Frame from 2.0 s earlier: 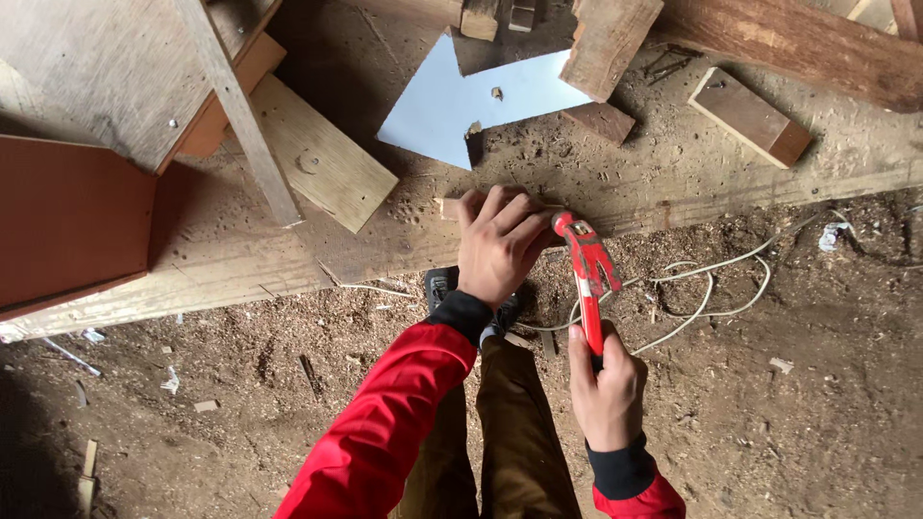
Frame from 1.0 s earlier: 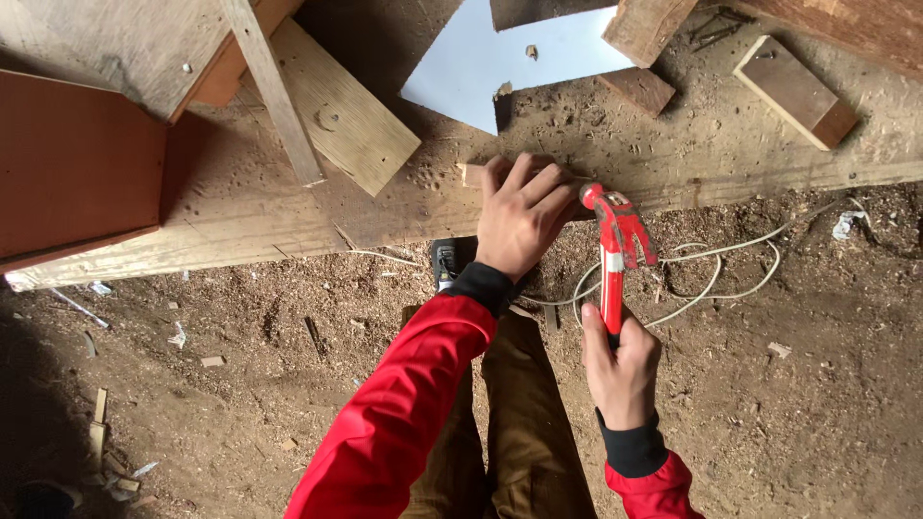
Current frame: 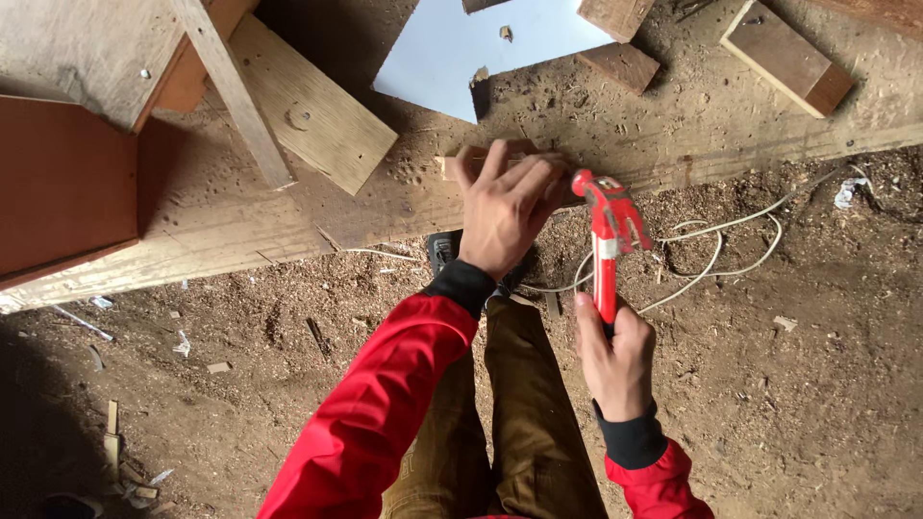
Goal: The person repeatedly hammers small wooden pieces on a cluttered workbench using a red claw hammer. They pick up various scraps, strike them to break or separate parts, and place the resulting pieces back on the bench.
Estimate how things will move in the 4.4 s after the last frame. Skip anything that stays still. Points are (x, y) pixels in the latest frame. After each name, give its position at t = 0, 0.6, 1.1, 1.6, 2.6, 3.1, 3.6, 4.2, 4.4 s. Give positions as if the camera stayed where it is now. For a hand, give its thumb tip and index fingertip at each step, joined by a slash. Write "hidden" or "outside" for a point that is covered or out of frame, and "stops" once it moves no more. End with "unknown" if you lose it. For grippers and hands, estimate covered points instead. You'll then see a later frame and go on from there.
left hand: (566, 185)/(564, 162) (560, 187)/(563, 165) (558, 187)/(557, 164) (559, 189)/(558, 167) (562, 189)/(562, 159) (525, 195)/(531, 157) (527, 191)/(522, 158) (514, 184)/(521, 156) (512, 184)/(524, 149)
right hand: (581, 300)/(588, 334) (585, 297)/(602, 336) (582, 296)/(605, 334) (582, 292)/(599, 327) (581, 297)/(597, 335) (579, 296)/(594, 335) (582, 291)/(586, 325) (589, 287)/(597, 318) (584, 281)/(595, 315)

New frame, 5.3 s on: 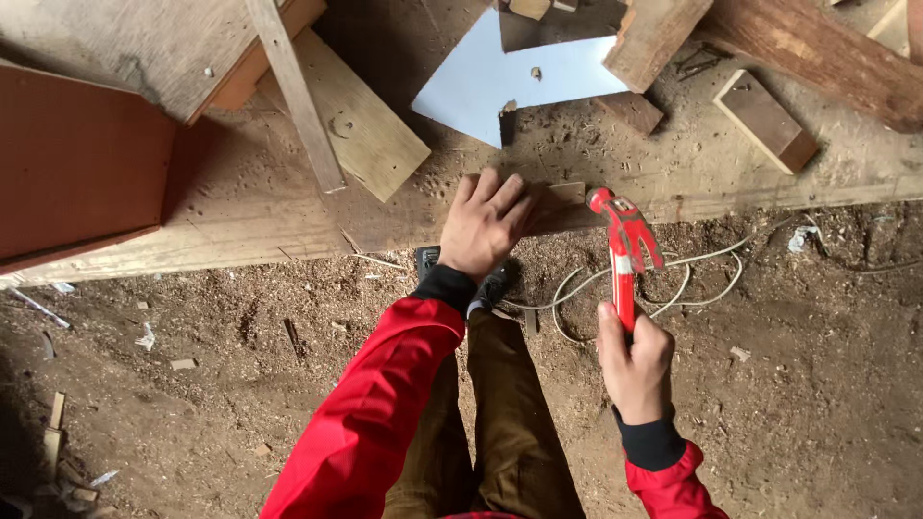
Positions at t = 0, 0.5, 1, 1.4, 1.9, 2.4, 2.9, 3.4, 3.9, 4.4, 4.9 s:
red claw hammer: (622, 264) (648, 221) (627, 236) (633, 236) (638, 232) (700, 167) (688, 204) (641, 248) (614, 263) (602, 276) (613, 278)
short narrow wooden strip: (525, 198) (527, 192) (529, 193) (534, 193) (532, 184) (539, 175) (556, 174) (553, 189) (554, 185) (561, 192) (563, 202)
left hand: (513, 214)/(527, 191) (519, 209)/(530, 186) (523, 212)/(537, 185) (527, 208)/(540, 181) (527, 197)/(542, 173) (530, 208)/(548, 182) (547, 188)/(560, 158) (551, 201)/(560, 176) (554, 210)/(563, 178) (553, 214)/(567, 183) (548, 219)/(563, 185)
right hand: (603, 316)/(604, 343) (638, 294)/(640, 308) (629, 296)/(635, 308) (644, 294)/(652, 314) (650, 285)/(666, 297) (698, 264)/(716, 272) (680, 279)/(695, 281) (637, 304)/(652, 305) (616, 304)/(632, 301) (606, 304)/(622, 304) (611, 304)/(628, 308)

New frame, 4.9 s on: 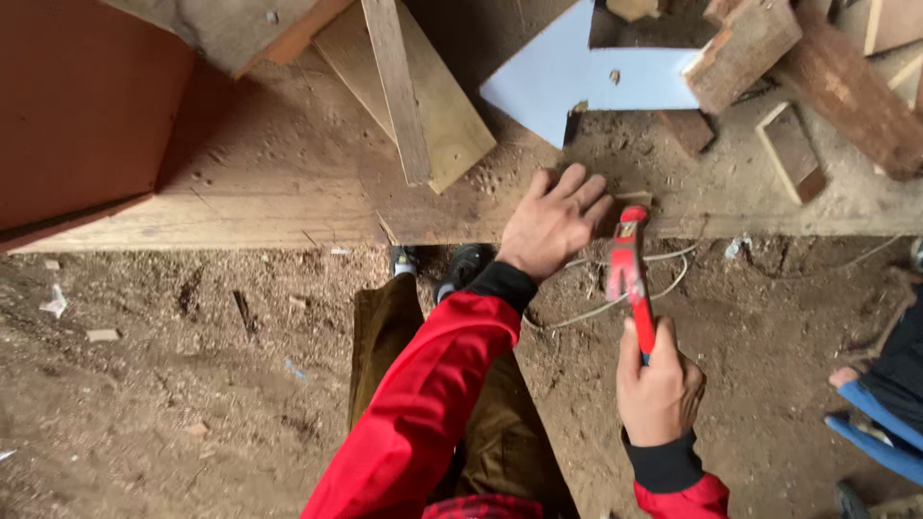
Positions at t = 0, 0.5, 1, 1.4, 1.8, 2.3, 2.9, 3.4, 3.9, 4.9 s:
red claw hammer: (633, 284) (694, 271) (806, 329) (712, 274) (778, 339) (726, 295) (668, 292) (692, 294) (667, 281) (810, 340)
short narrow wooden strip: (594, 202) (584, 201) (566, 206) (568, 203) (567, 207) (572, 204) (569, 215) (585, 208) (565, 207) (567, 204)
left hand: (577, 217)/(597, 185) (568, 215)/(588, 187) (558, 221)/(572, 188) (563, 220)/(567, 189) (560, 221)/(568, 192) (567, 215)/(571, 192) (564, 214)/(576, 188) (598, 208)/(575, 197) (547, 218)/(567, 192) (547, 217)/(563, 192)
right hand: (630, 309)/(644, 315) (659, 320)/(654, 347) (706, 325)/(687, 344) (680, 320)/(676, 337) (703, 323)/(690, 331) (689, 309)/(675, 313) (659, 316)/(659, 334) (671, 338)/(664, 371) (649, 333)/(640, 353) (725, 329)/(703, 340)

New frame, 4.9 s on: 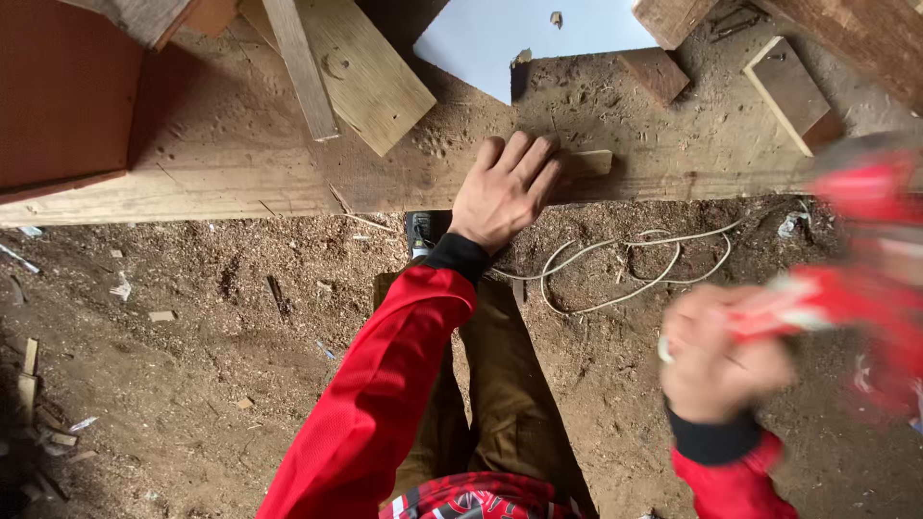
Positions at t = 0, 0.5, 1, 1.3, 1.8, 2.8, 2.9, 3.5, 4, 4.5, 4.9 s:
red claw hammer: (815, 296) (715, 243) (702, 270) (746, 252) outside hidden hidden hidden outside outside outside
short narrow wooden strip: (555, 166) (575, 164) (620, 162) (572, 134) outside hidden hidden hidden hidden outside outside
white arrow sign with wooden base: (570, 22) (570, 22) (570, 22) (570, 22) (570, 22) outside outside hidden outside outside outside
left hand: (535, 183)/(551, 153) (569, 181)/(567, 150) (612, 163)/(593, 154) (585, 150)/(566, 124) outside unknown
right hand: (709, 287)/(690, 302) (677, 297)/(667, 332) (674, 318)/(663, 345) (705, 311)/(693, 331) outside unknown

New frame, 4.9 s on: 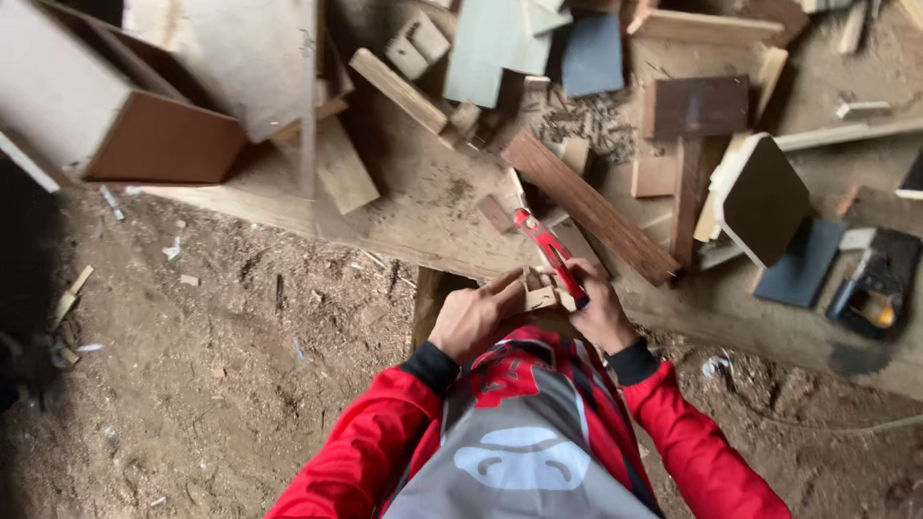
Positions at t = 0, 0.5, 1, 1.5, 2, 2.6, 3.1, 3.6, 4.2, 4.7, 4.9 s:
red claw hammer: (548, 252) (543, 275) (560, 276) (565, 270) (590, 278) (561, 319) (556, 322) (549, 313) (598, 366) (550, 313) (629, 365)
short narrow wooden strip: (525, 301) (519, 291) (525, 287) (515, 278) (519, 281) (522, 281) (523, 281) (530, 277) stops
white arrow sign with wooden base: (531, 231) (532, 236) (537, 232) (537, 232) (541, 229) (551, 219) (552, 217) (558, 211) stops
left hand: (530, 318)/(522, 294) (520, 303)/(523, 274) (504, 290)/(522, 269) (515, 288)/(511, 265) (506, 283)/(512, 262) (498, 290)/(513, 268) (508, 289)/(517, 266) (514, 289)/(515, 279) (517, 288)/(524, 280) (513, 290)/(522, 279) (517, 290)/(515, 282)
right hand: (568, 305)/(559, 275) (552, 296)/(556, 273) (542, 308)/(560, 295) (545, 300)/(559, 279) (571, 301)/(577, 298) (550, 355)/(557, 364) (544, 358)/(554, 375) (543, 362)/(550, 380) (549, 374)/(550, 387) (543, 353)/(550, 369) (561, 366)/(557, 383)

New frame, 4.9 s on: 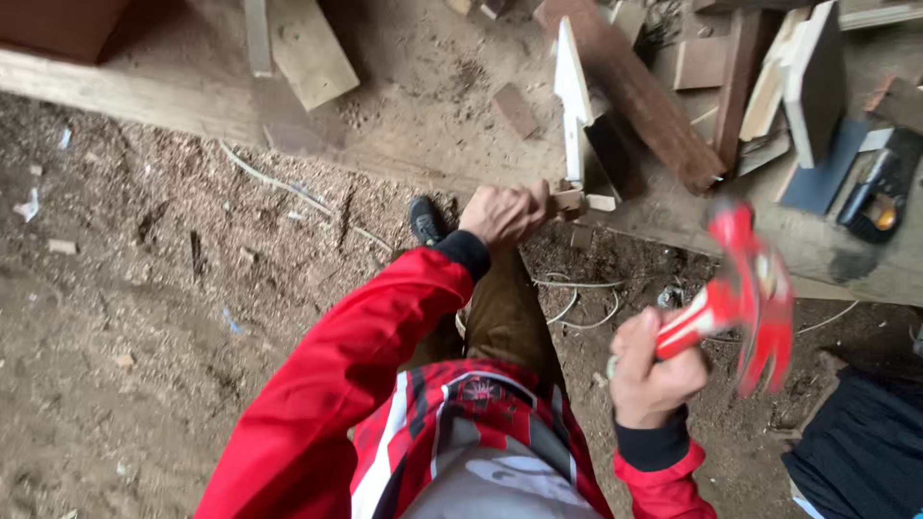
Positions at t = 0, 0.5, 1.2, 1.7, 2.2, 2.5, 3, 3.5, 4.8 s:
red claw hammer: (721, 307) (600, 256) (591, 253) (696, 358) (589, 257) (640, 322) (639, 310) (643, 347) (673, 356)
short narrow wooden strip: (548, 203) (554, 203) (553, 204) (563, 201) (561, 211) (563, 218) (560, 217) stops
white arrow sign with wooden base: (575, 123) (581, 123) (582, 122) (590, 121) (590, 132) (595, 135) (583, 135) stops
left hand: (525, 220)/(520, 211) (530, 220)/(522, 204) (534, 220)/(542, 195) (533, 220)/(550, 201) (538, 219)/(554, 188) (545, 224)/(551, 193) (541, 218)/(552, 192) (540, 209)/(535, 197) (532, 216)/(544, 188)
right hand: (627, 309)/(614, 330) (583, 305)/(590, 333) (580, 304)/(578, 326) (610, 312)/(600, 333) (580, 297)/(582, 318) (580, 311)/(581, 342) (588, 313)/(582, 334) (586, 313)/(581, 333) (603, 312)/(595, 342)

